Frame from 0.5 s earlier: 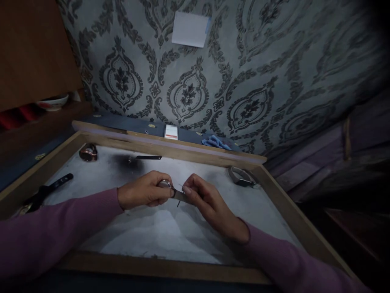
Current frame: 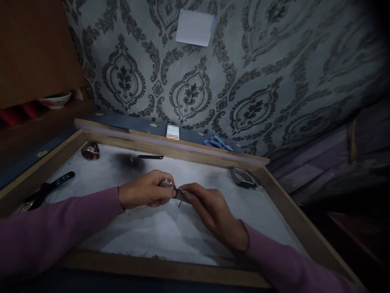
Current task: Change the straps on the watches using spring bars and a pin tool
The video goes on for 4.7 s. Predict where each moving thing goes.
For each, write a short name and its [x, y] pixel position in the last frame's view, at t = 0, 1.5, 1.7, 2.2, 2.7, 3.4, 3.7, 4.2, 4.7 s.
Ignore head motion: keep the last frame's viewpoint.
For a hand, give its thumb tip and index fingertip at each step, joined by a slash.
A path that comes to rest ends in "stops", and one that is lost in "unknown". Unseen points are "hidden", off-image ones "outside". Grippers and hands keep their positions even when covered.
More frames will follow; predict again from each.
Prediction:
right hand: [186, 194]/[178, 195] [184, 195]/[174, 194] [184, 194]/[174, 195] [183, 194]/[175, 196] [185, 194]/[175, 194] [184, 194]/[175, 194] [184, 192]/[177, 195] [187, 190]/[182, 196] [185, 195]/[183, 204]

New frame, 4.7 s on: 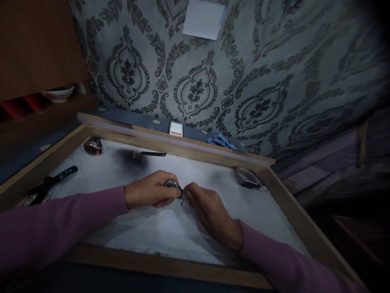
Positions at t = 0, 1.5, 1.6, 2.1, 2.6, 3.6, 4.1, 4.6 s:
wristwatch with brown leather strap: [173, 185] [174, 194] [174, 194] [174, 193] [175, 191] [177, 181] [175, 181] [177, 185]
left hand: [180, 195]/[175, 196] [186, 204]/[173, 203] [187, 203]/[173, 203] [187, 203]/[176, 201] [187, 200]/[178, 195] [185, 190]/[185, 182] [185, 184]/[179, 188] [189, 187]/[179, 192]
right hand: [189, 193]/[187, 202] [191, 200]/[192, 214] [191, 199]/[192, 213] [191, 198]/[191, 210] [189, 195]/[191, 206] [188, 182]/[193, 198] [188, 180]/[189, 193] [190, 191]/[191, 200]

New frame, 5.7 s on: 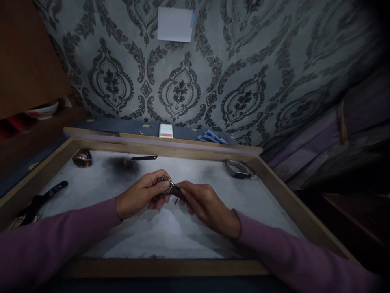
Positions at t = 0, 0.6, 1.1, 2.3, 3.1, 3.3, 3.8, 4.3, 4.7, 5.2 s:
left hand: [176, 180]/[169, 190] [176, 183]/[169, 191] [176, 185]/[168, 193] [176, 187]/[168, 195] [173, 199]/[168, 196] [166, 196]/[165, 193] stops
right hand: [182, 191]/[176, 199] [180, 191]/[178, 201] [179, 191]/[180, 205] [181, 194]/[184, 206] [179, 194]/[181, 205] [179, 195]/[169, 197] [180, 185]/[182, 194] [178, 192]/[179, 198] [177, 193]/[181, 204] [176, 194]/[182, 206]

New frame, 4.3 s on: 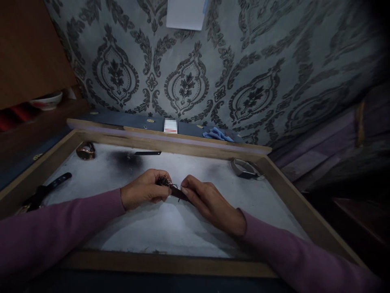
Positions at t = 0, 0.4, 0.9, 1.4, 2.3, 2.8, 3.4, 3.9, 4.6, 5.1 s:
left hand: [170, 194]/[169, 190] [169, 195]/[167, 191] [171, 195]/[169, 190] [171, 196]/[168, 191] [171, 196]/[169, 190] [171, 195]/[169, 191] [170, 195]/[170, 191] [171, 195]/[170, 191] [173, 196]/[170, 191] [179, 199]/[172, 194]
right hand: [183, 189]/[183, 195] [181, 190]/[186, 201] [181, 191]/[187, 203] [180, 191]/[186, 203] [181, 192]/[184, 201] [181, 191]/[183, 201] [181, 189]/[187, 202] [179, 191]/[181, 204] [179, 190]/[186, 203] [183, 193]/[190, 205]

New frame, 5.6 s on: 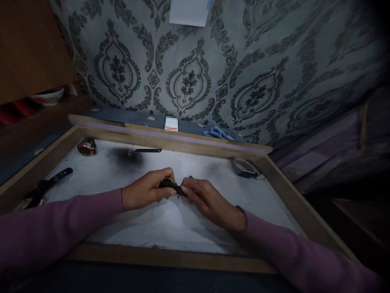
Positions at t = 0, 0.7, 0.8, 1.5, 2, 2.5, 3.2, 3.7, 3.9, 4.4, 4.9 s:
small metal pin tool: hidden hidden hidden hidden hidden [184, 178] [184, 185] [185, 182] [185, 183] stops
left hand: [179, 192]/[171, 189] [180, 190]/[171, 188] [180, 190]/[171, 188] [177, 193]/[181, 181] [176, 191]/[179, 183] [175, 184]/[173, 189] [178, 187]/[171, 194] [181, 184]/[175, 192] stops
right hand: [181, 187]/[190, 200] [181, 185]/[192, 199] [181, 185]/[192, 200] [181, 181]/[187, 196] [182, 181]/[190, 195] [182, 178]/[185, 195] [186, 187]/[191, 199] [189, 186]/[192, 198] [190, 187]/[194, 199] [186, 186]/[191, 198] [188, 188]/[191, 200]

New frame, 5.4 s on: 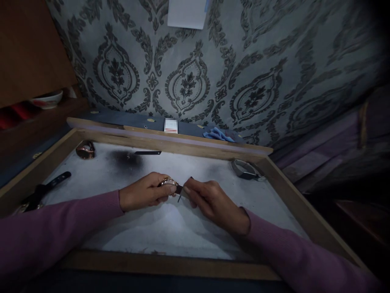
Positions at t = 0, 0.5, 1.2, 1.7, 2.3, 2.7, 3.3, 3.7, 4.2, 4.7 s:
right hand: [186, 190]/[192, 203] [185, 190]/[192, 204] [185, 189]/[190, 203] [184, 189]/[189, 203] [182, 187]/[184, 201] [185, 188]/[184, 198] [184, 187]/[184, 195] [185, 187]/[179, 193] [184, 186]/[178, 190] [184, 186]/[184, 195]

